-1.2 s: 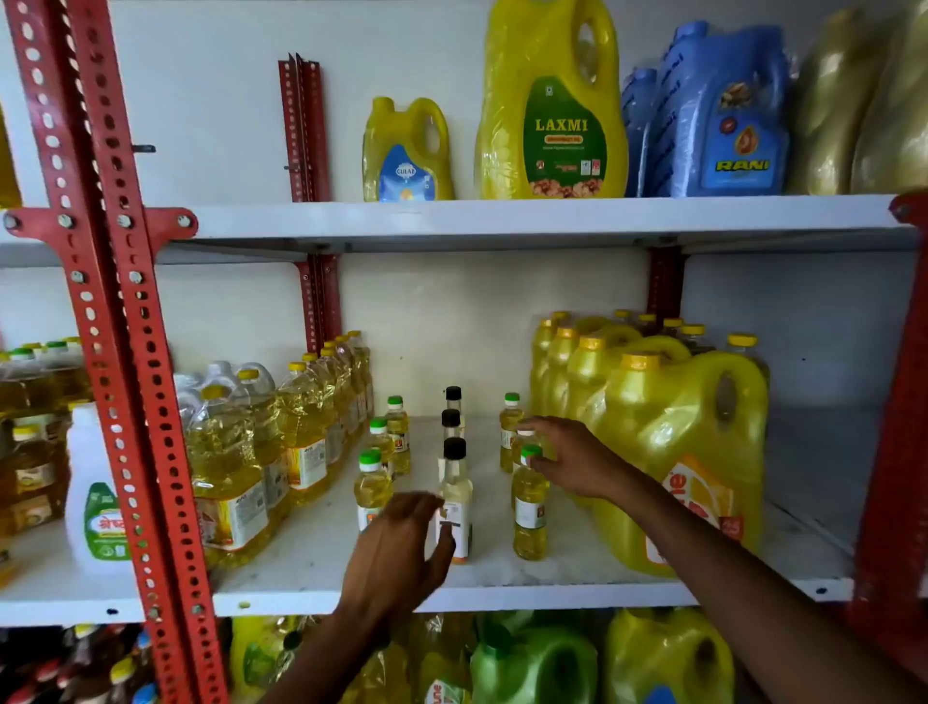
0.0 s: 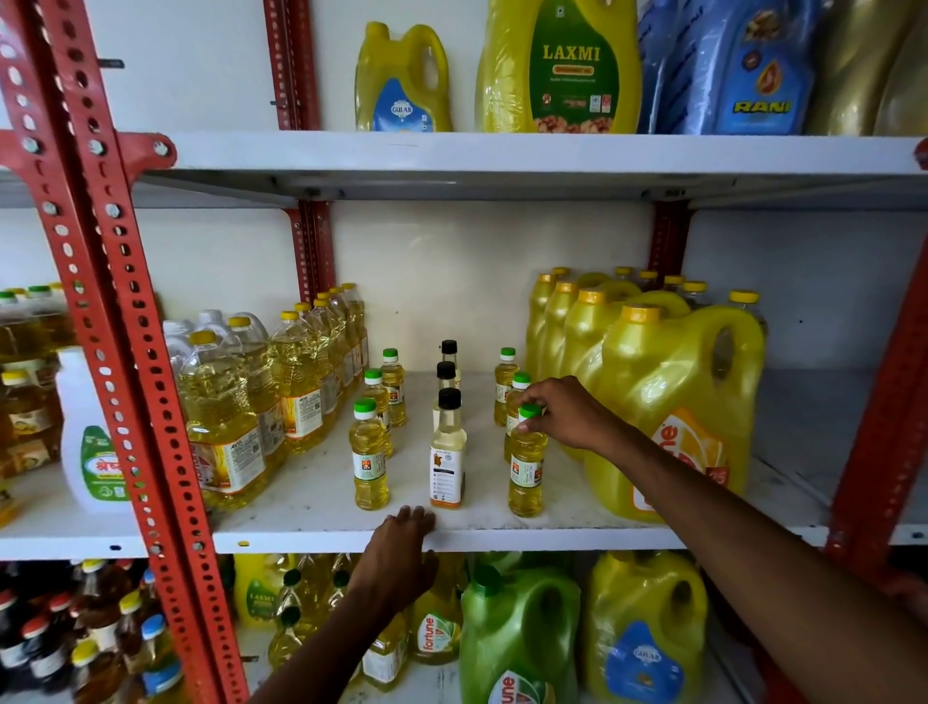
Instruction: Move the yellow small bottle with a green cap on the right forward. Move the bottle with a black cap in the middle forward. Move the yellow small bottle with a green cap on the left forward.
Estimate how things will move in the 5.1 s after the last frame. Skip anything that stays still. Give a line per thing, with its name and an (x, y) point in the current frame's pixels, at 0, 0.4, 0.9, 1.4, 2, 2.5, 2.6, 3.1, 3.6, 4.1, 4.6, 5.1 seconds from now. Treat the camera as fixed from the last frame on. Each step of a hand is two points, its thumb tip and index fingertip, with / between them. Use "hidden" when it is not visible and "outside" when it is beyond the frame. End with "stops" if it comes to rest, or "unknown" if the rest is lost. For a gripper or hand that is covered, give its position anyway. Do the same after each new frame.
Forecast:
small bottle with black cap: (448, 453) (448, 453) (448, 453) (448, 453) (448, 454) (446, 465) stops
left hand: (433, 552)/(433, 504) (433, 553)/(432, 502) (430, 559)/(422, 500) (369, 566)/(367, 517) (374, 552)/(371, 524) (377, 560)/(372, 526) (378, 559)/(372, 525) (377, 562)/(372, 528) (324, 557)/(319, 513) (314, 557)/(318, 511) (312, 556)/(320, 514) (313, 561)/(320, 520)
right hand: (521, 432)/(518, 403) (529, 436)/(528, 406) (529, 443)/(528, 404) (462, 414)/(433, 395) (440, 421)/(437, 393) (437, 429)/(437, 402) (439, 431)/(437, 403) (438, 433)/(436, 405) (401, 410)/(420, 368) (358, 423)/(349, 408) (342, 433)/(345, 407) (344, 440)/(343, 417)

